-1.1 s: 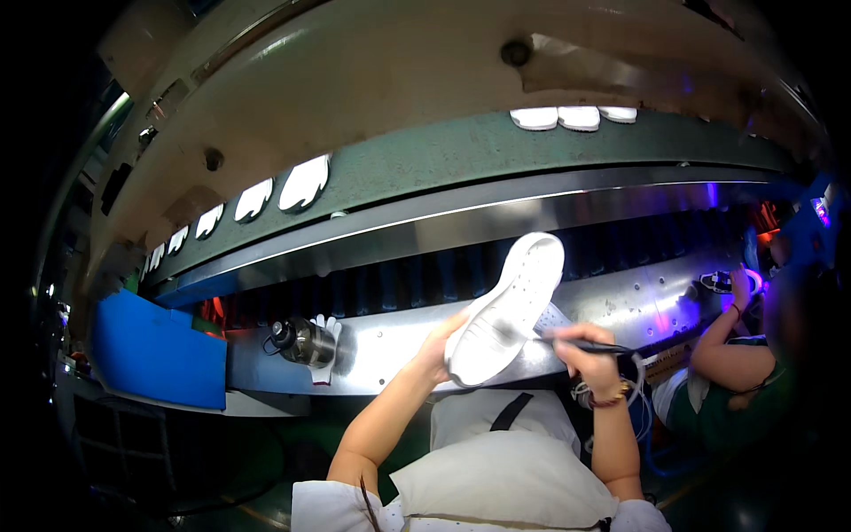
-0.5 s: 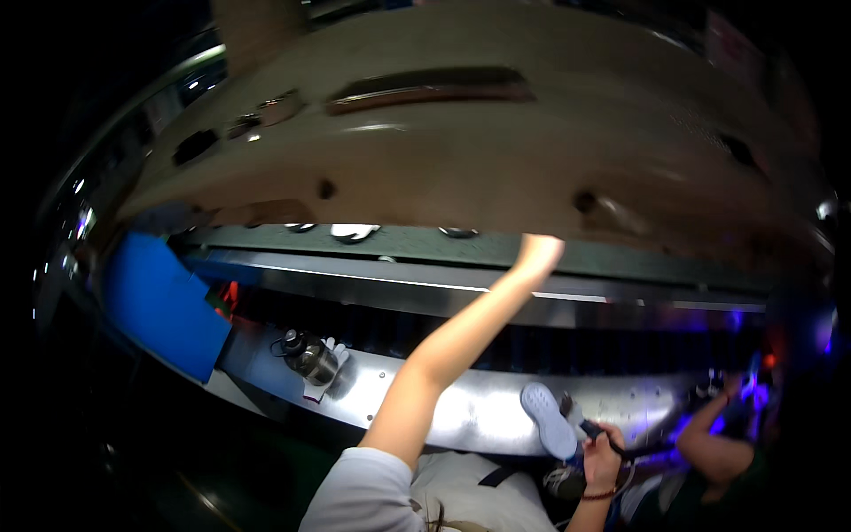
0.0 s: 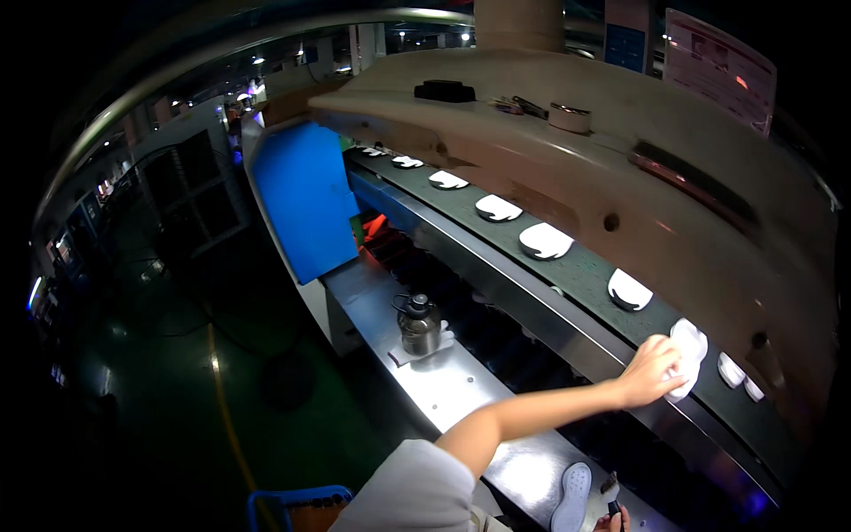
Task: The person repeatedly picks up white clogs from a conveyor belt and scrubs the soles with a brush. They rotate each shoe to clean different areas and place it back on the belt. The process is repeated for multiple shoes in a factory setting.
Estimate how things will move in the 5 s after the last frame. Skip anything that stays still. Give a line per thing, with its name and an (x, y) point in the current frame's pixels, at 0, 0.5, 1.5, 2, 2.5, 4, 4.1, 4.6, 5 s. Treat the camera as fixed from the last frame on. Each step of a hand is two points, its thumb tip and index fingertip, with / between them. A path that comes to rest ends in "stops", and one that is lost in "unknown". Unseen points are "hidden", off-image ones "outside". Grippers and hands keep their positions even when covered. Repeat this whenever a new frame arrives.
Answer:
white clog sole with black toe: (685, 356) (571, 447) (562, 445) (577, 468) (594, 440) (649, 452) (636, 474) (595, 493) (586, 483)
black-handled brush: (613, 501) outside (554, 513) (614, 506) (599, 517) (625, 529) (598, 530) outside outside
left hand: (677, 381)/(674, 368) (547, 421)/(589, 455) (553, 412)/(580, 437) (570, 428)/(602, 459) (572, 397)/(620, 426) (616, 437)/(622, 456) (619, 447)/(617, 465) (597, 465)/(585, 485) (577, 433)/(581, 455)
right hand: (612, 507)/(607, 495) outside/(646, 524) (549, 504)/(557, 496) (593, 502)/(600, 491) (584, 513)/(595, 501) (598, 528)/(604, 513) outside/(584, 521) outside/(604, 531) outside

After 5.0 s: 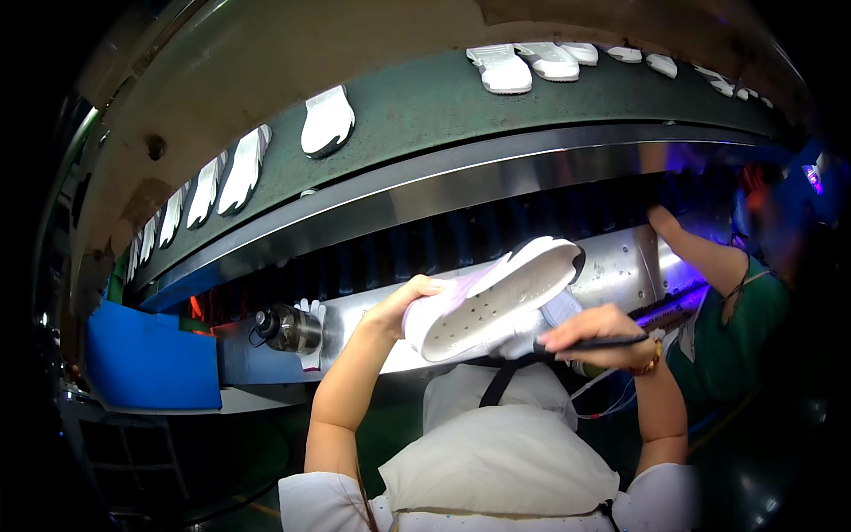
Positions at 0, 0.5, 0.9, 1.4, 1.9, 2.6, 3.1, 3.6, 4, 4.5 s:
white clog sole with black toe: (495, 301) (470, 271) (485, 273) (455, 262) (481, 220) (538, 246) (529, 300) (511, 302) (526, 294) (402, 104)
black-handled brush: (578, 344) (592, 334) (531, 350) (558, 353) (555, 322) (567, 327) (584, 323) (606, 315) (596, 274) (603, 309)
left hand: (431, 280)/(461, 287) (400, 242)/(465, 244) (436, 248)/(496, 239) (395, 244)/(462, 217) (396, 272)/(476, 226) (481, 259)/(514, 253) (513, 275)/(523, 295) (487, 287)/(504, 297) (490, 279)/(522, 286) (379, 129)/(421, 111)
right hand: (563, 354)/(555, 343) (567, 343)/(564, 330) (525, 343)/(524, 336) (532, 363)/(530, 351) (551, 333)/(549, 315) (552, 348)/(541, 335) (571, 346)/(557, 337) (591, 332)/(578, 318) (583, 271)/(583, 264) (604, 311)/(602, 300)

